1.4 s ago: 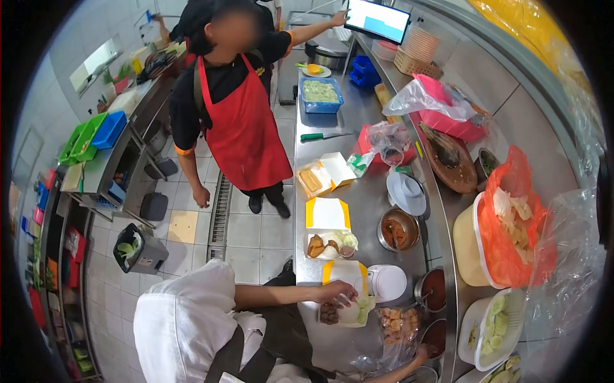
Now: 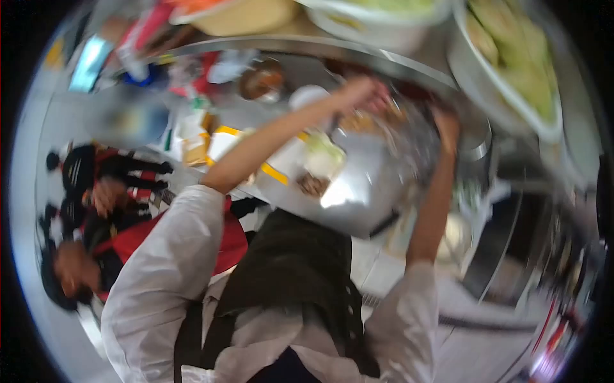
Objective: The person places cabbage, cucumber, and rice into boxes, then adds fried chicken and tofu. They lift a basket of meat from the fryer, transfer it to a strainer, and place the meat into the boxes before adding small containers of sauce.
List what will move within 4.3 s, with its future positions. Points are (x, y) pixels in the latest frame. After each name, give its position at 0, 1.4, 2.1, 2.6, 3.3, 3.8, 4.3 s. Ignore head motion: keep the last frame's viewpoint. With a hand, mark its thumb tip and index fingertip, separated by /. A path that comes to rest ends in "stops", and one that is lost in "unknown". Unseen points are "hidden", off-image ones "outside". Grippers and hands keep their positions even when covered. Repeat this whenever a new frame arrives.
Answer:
left hand: (378, 89)/(387, 95) (405, 74)/(404, 78) (377, 56)/(380, 64) (387, 69)/(389, 72) (397, 68)/(400, 74) (409, 68)/(413, 76) (397, 66)/(402, 74)
right hand: (429, 105)/(435, 103) (437, 111)/(437, 112) (428, 95)/(427, 96) (420, 91)/(426, 96) (433, 95)/(436, 97) (439, 112)/(438, 116) (438, 97)/(445, 92)

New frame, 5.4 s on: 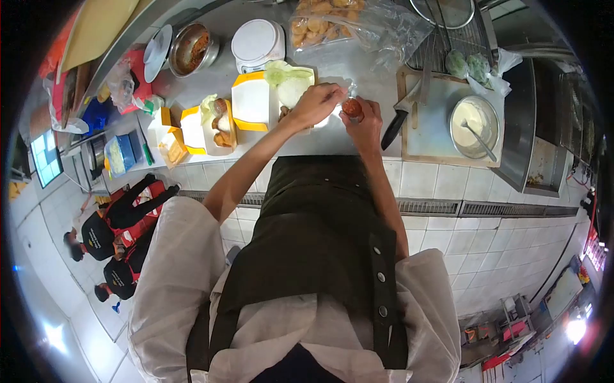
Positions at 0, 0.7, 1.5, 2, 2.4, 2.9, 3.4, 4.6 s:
small clear plastic sauce cup: (352, 108) (374, 88) outside hidden hidden hidden hidden (357, 116)
left hand: (345, 97)/(338, 96) (308, 58)/(347, 91) (289, 1)/(302, 9) outside outside outside outside (358, 113)/(360, 106)
right hand: (343, 116)/(357, 98) (376, 112)/(365, 72) outside outside outside outside outside (351, 120)/(362, 102)

